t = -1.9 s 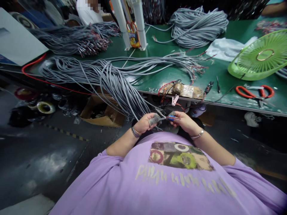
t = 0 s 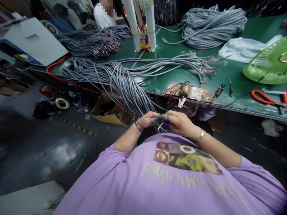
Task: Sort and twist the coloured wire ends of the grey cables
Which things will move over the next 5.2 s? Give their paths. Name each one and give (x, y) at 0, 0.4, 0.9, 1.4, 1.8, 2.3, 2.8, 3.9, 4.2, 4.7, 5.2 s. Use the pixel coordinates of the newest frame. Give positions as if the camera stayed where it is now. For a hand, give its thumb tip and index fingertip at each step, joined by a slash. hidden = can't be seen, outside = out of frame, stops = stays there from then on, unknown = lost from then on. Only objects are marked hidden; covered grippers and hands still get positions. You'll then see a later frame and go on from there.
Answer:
grey cable with coloured wire ends: (160, 124) (166, 121) (174, 108) (176, 108) (177, 109) (173, 125) (174, 107) (175, 114) (171, 123) (166, 109) (176, 109)
left hand: (160, 121)/(160, 123) (163, 120)/(163, 123) (174, 110)/(171, 111) (176, 109)/(172, 111) (178, 111)/(175, 113) (169, 126)/(167, 128) (173, 110)/(172, 111) (176, 116)/(173, 117) (170, 125)/(169, 126) (165, 110)/(164, 112) (176, 110)/(174, 108)
right hand: (166, 123)/(161, 121) (196, 108)/(195, 113) (184, 98)/(179, 107) (184, 94)/(181, 102) (187, 95)/(180, 104) (189, 101)/(182, 108) (183, 98)/(181, 106) (191, 98)/(180, 105) (187, 101)/(181, 108) (183, 108)/(181, 108) (181, 101)/(180, 107)

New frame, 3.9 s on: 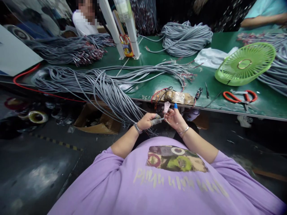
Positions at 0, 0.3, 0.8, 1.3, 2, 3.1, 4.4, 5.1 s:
grey cable with coloured wire ends: (162, 119) (159, 128) (153, 115) (163, 114) (163, 114) (157, 124) (162, 116) (158, 127)
left hand: (162, 121)/(160, 122) (158, 131)/(157, 132) (151, 117)/(151, 119) (162, 115)/(161, 114) (163, 116)/(161, 115) (156, 129)/(154, 126) (162, 118)/(160, 117) (158, 132)/(155, 130)
right hand: (175, 102)/(166, 110) (172, 105)/(167, 113) (169, 112)/(167, 112) (167, 106)/(166, 111) (170, 98)/(167, 106) (169, 106)/(167, 113) (169, 99)/(166, 105) (176, 102)/(168, 109)

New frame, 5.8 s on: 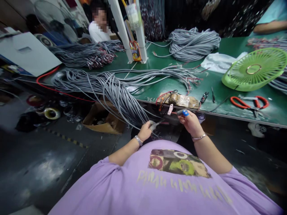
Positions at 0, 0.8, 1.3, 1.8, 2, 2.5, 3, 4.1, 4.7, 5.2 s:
grey cable with coloured wire ends: hidden (154, 82) (182, 69) (164, 116) (153, 120) (152, 118) (151, 120) (155, 118) (160, 116) (162, 127)
left hand: (157, 126)/(155, 126) (155, 85)/(151, 86) (175, 57)/(173, 64) (163, 116)/(165, 122) (153, 123)/(154, 126) (150, 123)/(153, 128) (148, 123)/(150, 127) (152, 120)/(153, 123) (159, 117)/(160, 116) (158, 128)/(161, 128)
right hand: (183, 112)/(179, 114) (197, 95)/(195, 99) (196, 95)/(195, 99) (196, 96)/(195, 99) (196, 96)/(194, 98) (168, 120)/(166, 113) (155, 122)/(157, 125) (161, 127)/(165, 132) (160, 130)/(164, 136) (165, 126)/(164, 124)

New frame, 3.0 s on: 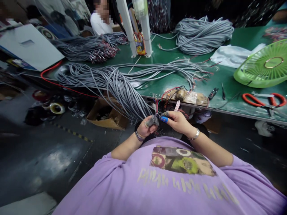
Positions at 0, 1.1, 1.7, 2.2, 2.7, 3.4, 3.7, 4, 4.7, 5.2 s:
grey cable with coloured wire ends: (157, 116) (161, 114) (166, 112) (168, 123) (165, 132) (168, 130) (164, 117) (165, 117) (162, 118) (161, 112)
left hand: (154, 120)/(155, 124) (158, 116)/(158, 120) (165, 113)/(165, 112) (165, 124)/(166, 124) (162, 131)/(165, 132) (167, 132)/(168, 132) (163, 118)/(163, 120) (164, 118)/(164, 118) (165, 116)/(165, 117) (161, 113)/(160, 115)
right hand: (161, 119)/(162, 122) (168, 123)/(171, 129) (166, 127)/(170, 132) (172, 123)/(170, 120) (186, 109)/(186, 113) (179, 110)/(184, 116) (188, 109)/(184, 114) (169, 123)/(170, 115) (163, 128)/(165, 131) (168, 130)/(172, 135)

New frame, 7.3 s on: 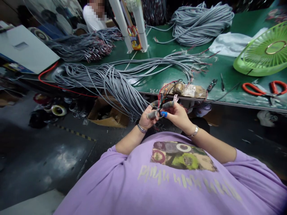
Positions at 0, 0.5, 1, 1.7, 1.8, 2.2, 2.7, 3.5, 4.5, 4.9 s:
grey cable with coloured wire ends: (158, 112) (161, 113) (158, 113) (162, 112) (163, 111) (159, 107) (168, 112) (168, 112) (167, 111) (170, 112)
left hand: (156, 112)/(159, 103) (159, 115)/(162, 104) (156, 113)/(160, 103) (163, 113)/(160, 104) (163, 112)/(162, 108) (159, 108)/(158, 108) (164, 115)/(165, 111) (164, 116)/(166, 112) (163, 114)/(165, 113) (164, 120)/(168, 116)
right hand: (161, 114)/(164, 108) (163, 113)/(165, 109) (168, 112)/(169, 107) (165, 114)/(168, 119) (165, 116)/(170, 122) (169, 123)/(167, 124) (174, 110)/(175, 107) (172, 108)/(176, 104) (172, 114)/(175, 107) (176, 107)/(179, 102)

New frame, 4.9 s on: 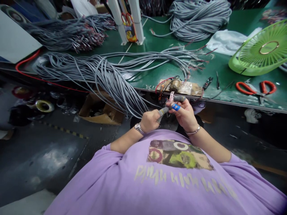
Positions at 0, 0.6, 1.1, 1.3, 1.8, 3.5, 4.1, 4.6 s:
grey cable with coloured wire ends: (166, 109) (161, 107) (156, 105) (156, 106) (154, 108) (166, 105) (168, 109) (164, 116)
left hand: (160, 117)/(164, 113) (156, 114)/(158, 108) (154, 108)/(147, 96) (155, 110)/(149, 98) (155, 107)/(154, 105) (166, 106)/(166, 105) (168, 111)/(167, 110) (164, 118)/(164, 116)
right hand: (173, 104)/(175, 100) (165, 116)/(166, 111) (165, 122)/(164, 119) (174, 107)/(171, 108) (155, 125)/(161, 128) unknown

